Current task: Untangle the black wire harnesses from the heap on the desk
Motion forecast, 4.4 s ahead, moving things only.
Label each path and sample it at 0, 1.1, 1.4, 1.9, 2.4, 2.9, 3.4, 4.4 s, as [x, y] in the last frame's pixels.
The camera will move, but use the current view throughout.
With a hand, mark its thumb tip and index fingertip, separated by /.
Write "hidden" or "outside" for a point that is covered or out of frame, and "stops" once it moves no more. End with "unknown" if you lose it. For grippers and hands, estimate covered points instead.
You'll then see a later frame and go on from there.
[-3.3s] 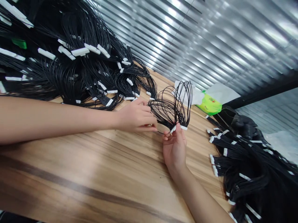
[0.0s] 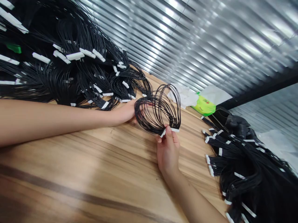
black wire harness with white connectors: [158, 112] [162, 113] [163, 113] [165, 111] [163, 111] [171, 112] [176, 119] [166, 127]
left hand: [152, 103]/[149, 111] [153, 124]/[152, 121] [153, 130]/[149, 124] [151, 136]/[149, 134] [150, 138]/[151, 136] [151, 119]/[150, 120] [148, 115]/[151, 118] [151, 117]/[150, 127]
right hand: [168, 127]/[164, 126] [168, 126]/[165, 124] [169, 126]/[166, 124] [171, 124]/[168, 123] [167, 124]/[163, 123] [173, 122]/[170, 126] [170, 130]/[172, 131] [166, 132]/[167, 138]

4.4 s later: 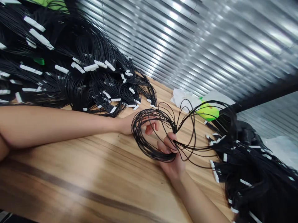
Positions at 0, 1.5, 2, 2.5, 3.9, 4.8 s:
black wire harness with white connectors: [171, 131] [145, 131] [144, 131] [159, 123] [167, 119] [170, 119]
right hand: [171, 136]/[172, 141] [162, 135]/[156, 137] [160, 136]/[155, 138] [171, 133]/[166, 132] [173, 131]/[170, 131] [178, 129]/[175, 130]

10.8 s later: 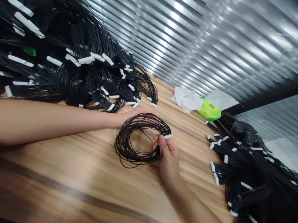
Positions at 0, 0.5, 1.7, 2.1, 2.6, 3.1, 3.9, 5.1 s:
black wire harness with white connectors: [142, 139] [141, 147] [145, 148] [160, 133] [163, 129] [172, 128] [173, 125] [168, 123]
right hand: [161, 135]/[154, 139] [159, 136]/[152, 143] [166, 137]/[164, 150] [180, 133]/[176, 144] [182, 131]/[178, 141] [183, 133]/[180, 139] [182, 132]/[178, 136] [181, 129]/[177, 138]

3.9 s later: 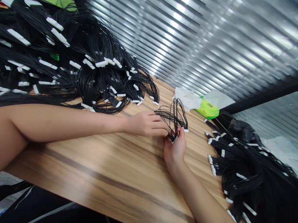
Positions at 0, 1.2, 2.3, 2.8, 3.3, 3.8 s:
black wire harness with white connectors: [174, 120] [169, 118] [168, 117] [164, 119] [169, 121] [179, 122]
left hand: [161, 131]/[164, 133] [160, 137]/[166, 140] [164, 133]/[160, 129] [155, 153]/[154, 155] [160, 134]/[154, 132] [159, 125]/[169, 119]

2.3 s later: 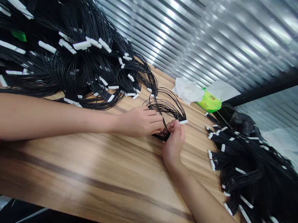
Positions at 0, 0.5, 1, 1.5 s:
black wire harness with white connectors: [167, 113] [163, 115] [168, 117] [179, 119]
left hand: [162, 131]/[157, 127] [152, 154]/[151, 155] [157, 133]/[151, 130] [157, 122]/[168, 115]
right hand: [177, 119]/[172, 128] [180, 119]/[176, 127] [178, 119]/[178, 127] [181, 119]/[183, 126]

